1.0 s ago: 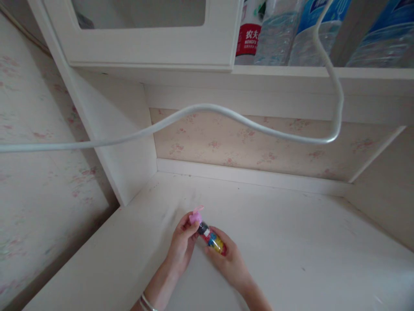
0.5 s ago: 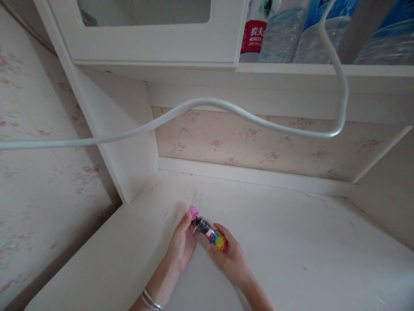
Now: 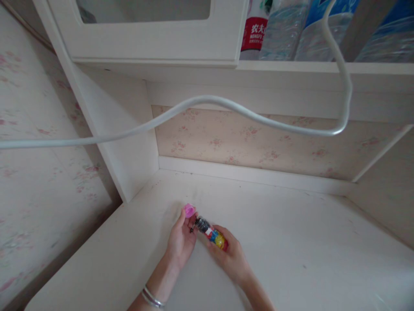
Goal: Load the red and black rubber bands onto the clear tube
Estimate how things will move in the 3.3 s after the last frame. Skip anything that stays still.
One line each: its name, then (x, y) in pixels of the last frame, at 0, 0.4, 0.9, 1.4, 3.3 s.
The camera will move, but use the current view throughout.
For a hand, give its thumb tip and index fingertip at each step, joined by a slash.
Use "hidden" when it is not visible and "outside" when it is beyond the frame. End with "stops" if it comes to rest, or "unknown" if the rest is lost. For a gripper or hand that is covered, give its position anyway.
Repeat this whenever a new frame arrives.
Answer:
clear tube of colorful rubber bands: (212, 234) (209, 241) (206, 239) (205, 240) (194, 239)
pink tube cap: (189, 211) (188, 209) (187, 211) (186, 212) (175, 215)
left hand: (185, 210)/(190, 207) (183, 209)/(189, 205) (184, 210)/(189, 208) (183, 209)/(189, 209) (173, 211)/(180, 215)
right hand: (211, 243)/(211, 229) (208, 249)/(207, 236) (209, 249)/(209, 230) (211, 251)/(209, 229) (210, 263)/(218, 245)

